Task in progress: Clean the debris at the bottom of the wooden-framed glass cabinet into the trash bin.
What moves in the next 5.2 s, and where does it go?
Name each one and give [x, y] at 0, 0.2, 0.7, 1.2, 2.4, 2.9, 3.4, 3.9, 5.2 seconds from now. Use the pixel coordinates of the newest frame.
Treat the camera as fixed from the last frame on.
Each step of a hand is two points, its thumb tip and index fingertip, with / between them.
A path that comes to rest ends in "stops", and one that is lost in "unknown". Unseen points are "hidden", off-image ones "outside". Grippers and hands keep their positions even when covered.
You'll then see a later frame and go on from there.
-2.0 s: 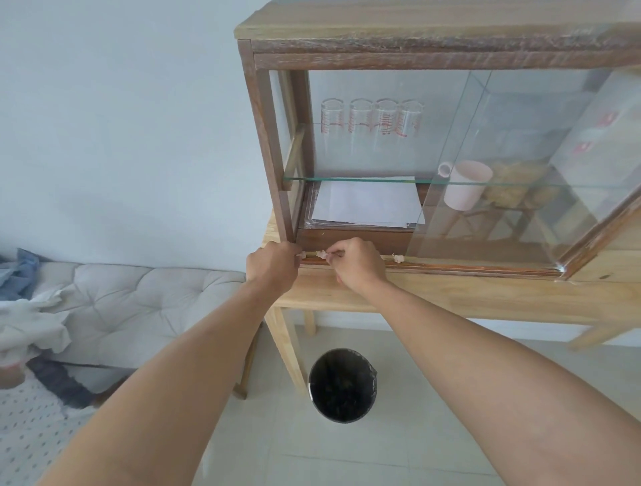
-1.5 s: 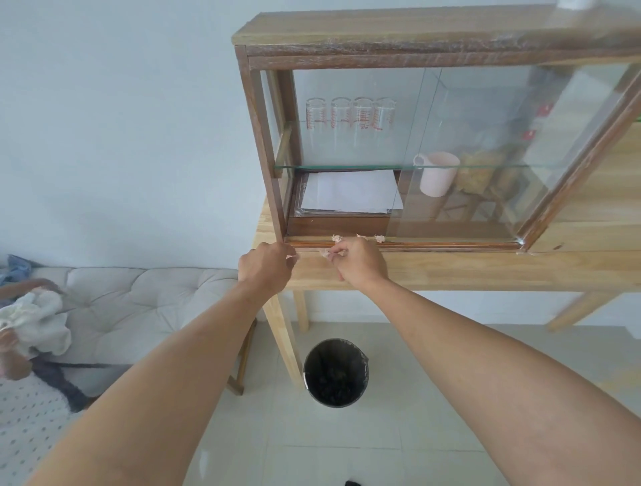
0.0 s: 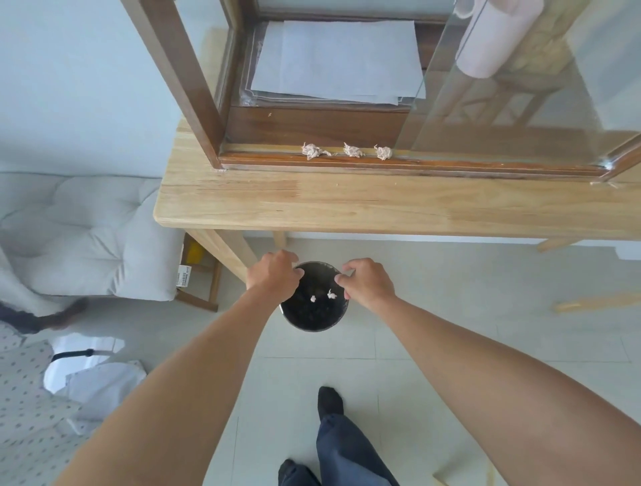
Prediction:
small crumpled paper scrap: [311, 151] [311, 151] [311, 151] [311, 151] [314, 151] [315, 166] [292, 233] [289, 280] hidden
small crumpled paper scrap: [353, 150] [353, 150] [353, 150] [353, 150] [350, 151] [347, 170] [342, 236] [339, 278] hidden
left hand: [298, 266]/[294, 255] [293, 266]/[289, 254] [284, 281]/[280, 260] [268, 245]/[261, 219] [306, 146]/[309, 142] [303, 161]/[308, 161] [280, 228]/[286, 224] [285, 275]/[290, 275] [295, 284]/[290, 266]
right hand: [342, 277]/[343, 277] [342, 276]/[344, 270] [352, 295]/[355, 280] [353, 248]/[358, 229] [351, 155]/[349, 143] [347, 173]/[343, 170] [343, 237]/[340, 234] [341, 280]/[339, 280] [350, 271]/[356, 263]

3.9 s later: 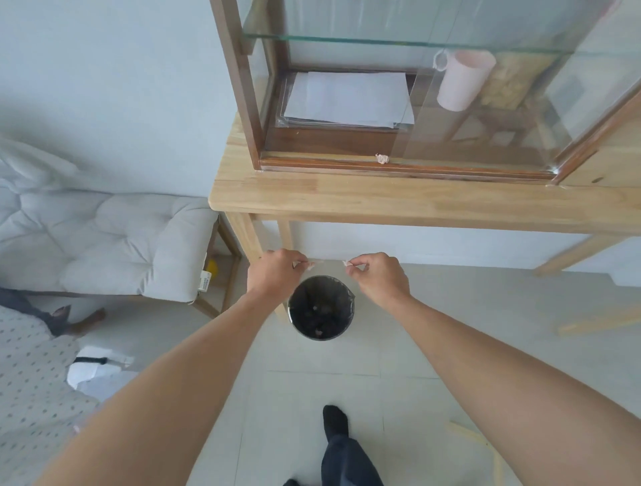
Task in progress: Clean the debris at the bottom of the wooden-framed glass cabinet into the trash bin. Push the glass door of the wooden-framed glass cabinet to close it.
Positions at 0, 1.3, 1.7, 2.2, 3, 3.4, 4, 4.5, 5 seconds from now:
small crumpled paper scrap: [382, 158] [382, 158] [382, 158] [384, 160] [365, 177] [345, 271] [329, 286] hidden hidden
left hand: [303, 257]/[307, 259] [311, 268]/[307, 254] [301, 242]/[295, 223] [311, 181]/[303, 165] [318, 215]/[308, 177] [305, 217]/[306, 180] [312, 222]/[303, 184] [310, 227]/[304, 181] [312, 231]/[310, 175]
right hand: [349, 264]/[347, 266] [357, 257]/[361, 254] [372, 229]/[371, 228] [375, 161]/[377, 150] [373, 181]/[364, 178] [348, 274]/[341, 274] [332, 288]/[326, 289] [342, 281]/[343, 274] [374, 238]/[372, 243]

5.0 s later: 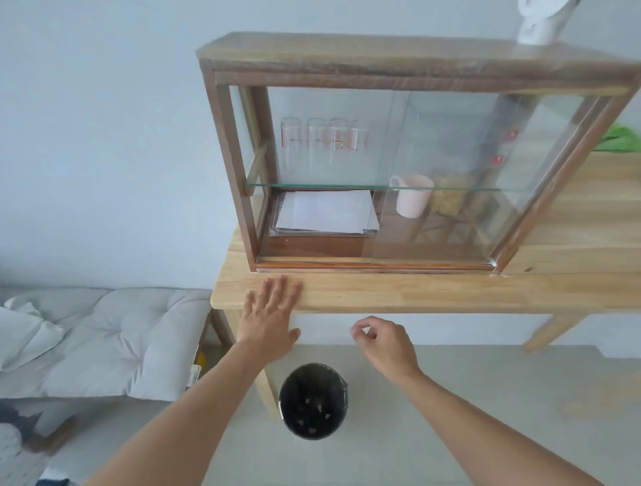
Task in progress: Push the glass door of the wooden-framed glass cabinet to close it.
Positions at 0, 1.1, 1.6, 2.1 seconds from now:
sliding glass cabinet door: [458, 182] [456, 194] [393, 194] [330, 194]
left hand: [299, 324]/[297, 277] [278, 247]/[230, 197] [273, 250]/[229, 197] [270, 251]/[229, 195]
right hand: [353, 328]/[352, 332] [433, 215]/[438, 153] [358, 215]/[349, 149] [315, 213]/[291, 147]

